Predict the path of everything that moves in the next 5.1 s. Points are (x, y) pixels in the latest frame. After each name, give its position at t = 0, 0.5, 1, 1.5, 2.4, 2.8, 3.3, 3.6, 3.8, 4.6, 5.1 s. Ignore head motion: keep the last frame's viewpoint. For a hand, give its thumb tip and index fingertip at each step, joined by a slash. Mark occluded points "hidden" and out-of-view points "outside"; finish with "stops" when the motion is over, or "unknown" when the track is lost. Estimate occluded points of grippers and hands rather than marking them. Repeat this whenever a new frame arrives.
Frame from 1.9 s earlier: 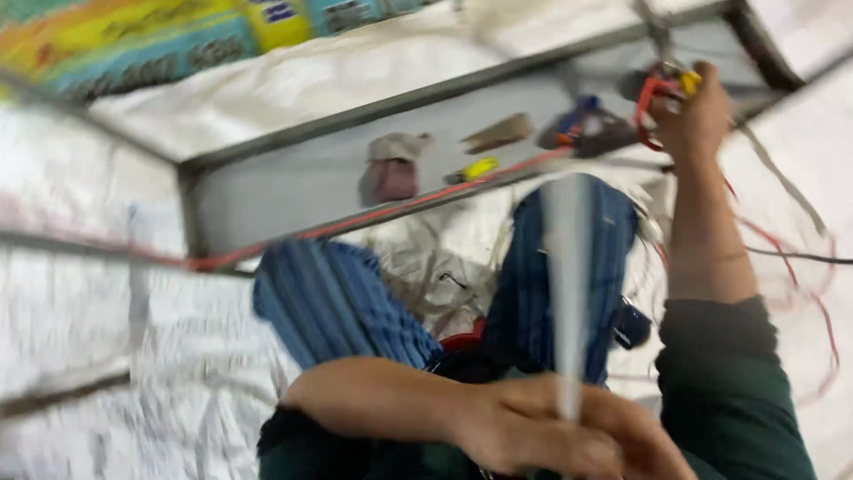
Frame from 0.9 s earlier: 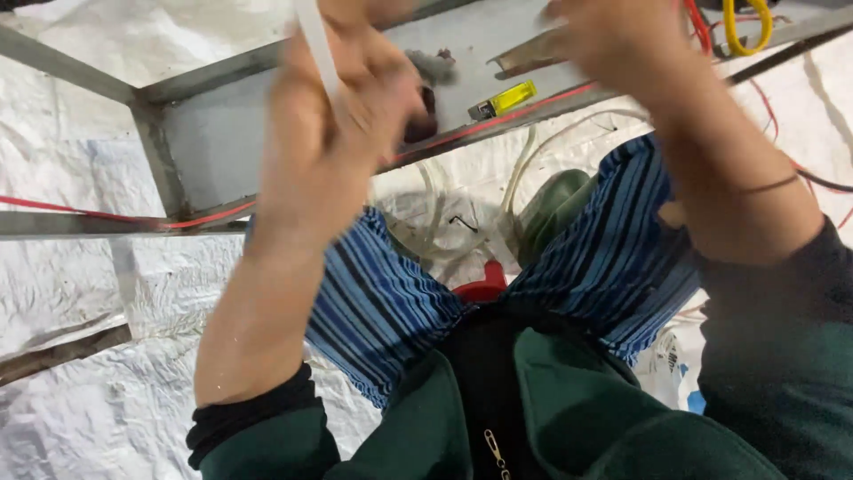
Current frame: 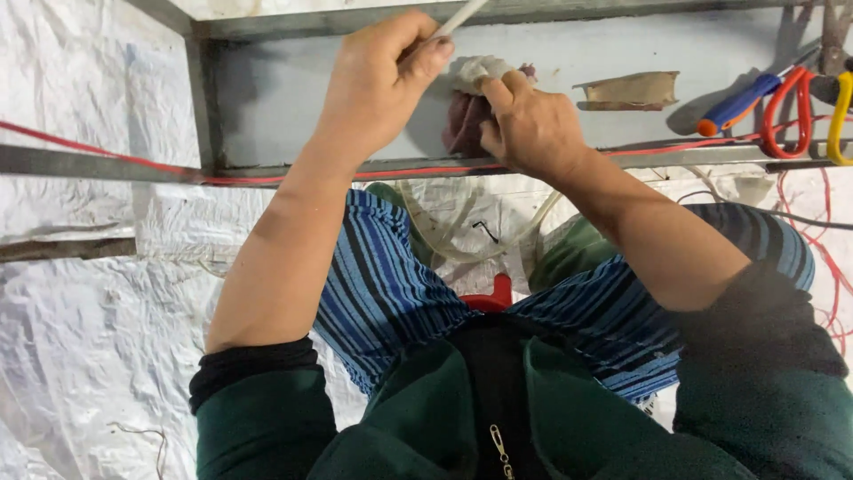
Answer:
translucent white glue stick: (437, 35) (429, 47) (422, 80) (429, 92) (413, 108) (412, 114) stops
yellow lighter: (574, 114) (582, 85) (560, 140) (569, 131) (547, 127) (554, 136) (552, 139) (550, 142) stops
left hand: (448, 50)/(435, 54) (429, 63)/(415, 65) (441, 89)/(426, 80) (432, 102)/(429, 98) (428, 115)/(423, 112) (430, 120)/(419, 119) (429, 123)/(420, 122) stops
right hand: (493, 122)/(491, 82) (552, 103)/(559, 69) (551, 151)/(557, 138) (566, 111)/(559, 79) (545, 112)/(529, 89) (548, 102)/(545, 109) (547, 109)/(552, 116) stops

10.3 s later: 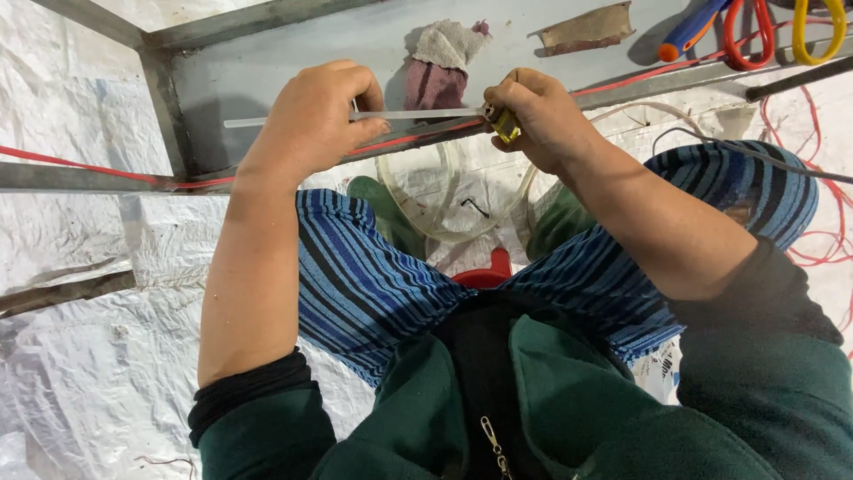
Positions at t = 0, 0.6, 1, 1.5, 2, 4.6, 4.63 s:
yellow lighter: (504, 124) (502, 124) (501, 126) (502, 126) (504, 124) (575, 70) (575, 70)
left hand: (381, 131)/(369, 116) (380, 130)/(368, 116) (381, 130)/(369, 116) (381, 130)/(369, 115) (383, 132)/(371, 115) (396, 125)/(385, 117) (396, 124)/(385, 117)
right hand: (494, 93)/(497, 99) (495, 95)/(506, 101) (492, 96)/(505, 104) (491, 96)/(500, 104) (500, 98)/(505, 105) (611, 7)/(576, 34) (611, 7)/(576, 34)

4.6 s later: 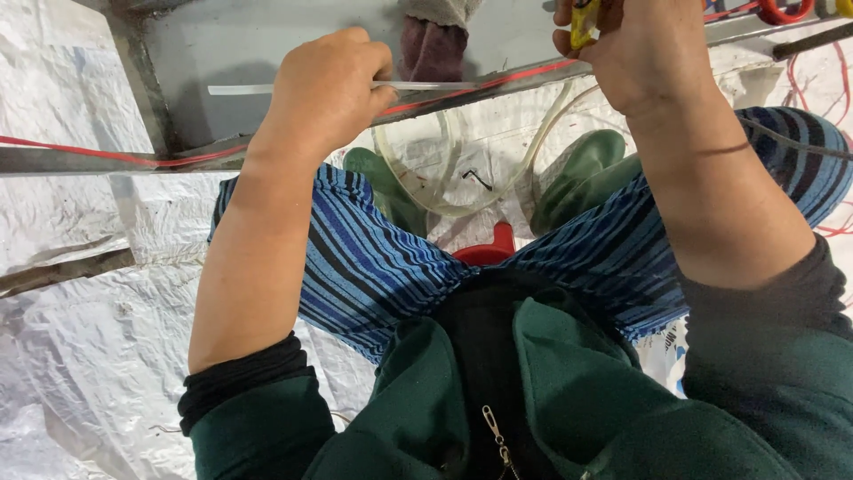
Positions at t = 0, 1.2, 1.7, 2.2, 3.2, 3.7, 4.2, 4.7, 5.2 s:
translucent white glue stick: (344, 87) (343, 84) (347, 87) (345, 90) (358, 91) (361, 88) (346, 91) (340, 93) (324, 85)
yellow lighter: (582, 24) (556, 47) (491, 231) (486, 226) stops
left hand: (387, 93)/(375, 84) (388, 85)/(373, 78) (395, 90)/(378, 85) (391, 93)/(377, 91) (402, 94)/(386, 91) (405, 92)/(390, 87) (393, 93)/(376, 92) (388, 95)/(371, 90) (371, 86)/(353, 79)
right hand: outside (564, 85)/(531, 66) (504, 239)/(498, 233) (494, 234)/(488, 223) (494, 232)/(494, 223) stops

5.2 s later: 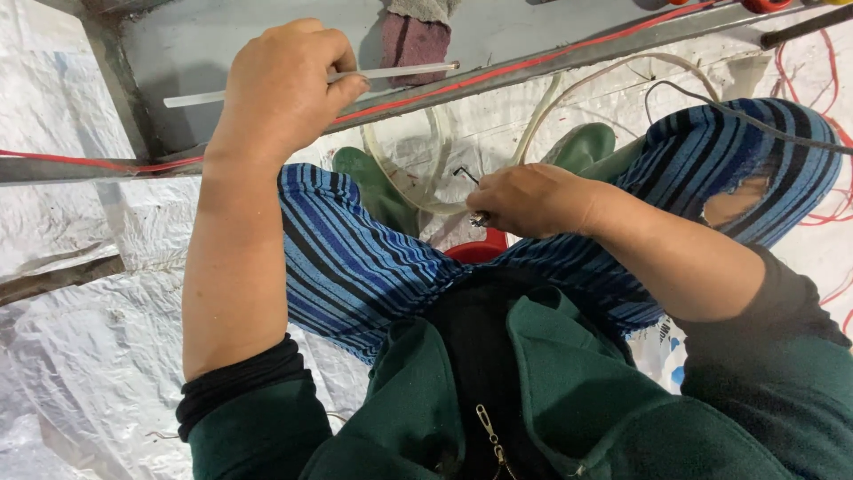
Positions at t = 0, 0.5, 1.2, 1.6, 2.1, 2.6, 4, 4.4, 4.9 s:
translucent white glue stick: (311, 83) (323, 92) (322, 94) (326, 91) (327, 92) (344, 92) (316, 99) (313, 107) (315, 112)
yellow lighter: (480, 219) (480, 218) (479, 218) (479, 217) (479, 216) (475, 220) (521, 142) (520, 142) (503, 150)
left hand: (360, 82)/(340, 75) (373, 92)/(354, 88) (373, 93)/(354, 91) (373, 88)/(354, 88) (376, 90)/(355, 90) (389, 84)/(369, 90) (364, 84)/(348, 86) (364, 95)/(347, 98) (366, 104)/(350, 108)
right hand: (489, 221)/(488, 213) (488, 221)/(489, 215) (488, 220)/(488, 214) (489, 218)/(491, 215) (488, 217)/(489, 212) (485, 220)/(484, 212) (539, 131)/(550, 131) (539, 128)/(551, 130) (509, 135)/(519, 128)

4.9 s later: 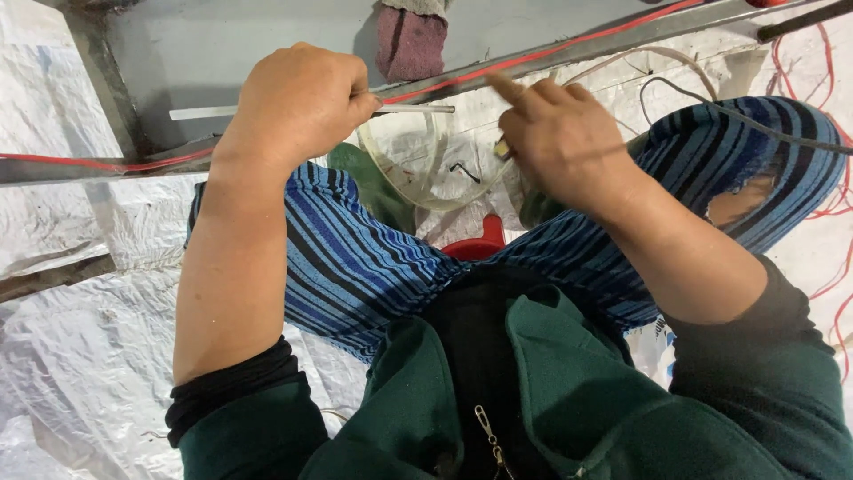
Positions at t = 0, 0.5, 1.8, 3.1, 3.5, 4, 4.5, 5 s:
translucent white glue stick: (312, 108) (311, 109) (313, 85) (308, 81) (315, 87) (316, 91) (319, 94) (322, 102)
yellow lighter: (504, 148) (489, 159) (492, 149) stops
left hand: (364, 100)/(347, 104) (365, 103)/(349, 105) (366, 72)/(348, 70) (344, 60)/(355, 55) (373, 73)/(354, 75) (376, 73)/(355, 78) (376, 78)/(359, 83) (381, 91)/(359, 92)
right hand: (509, 133)/(520, 126) (492, 148)/(500, 146) (498, 138)/(501, 128) stops

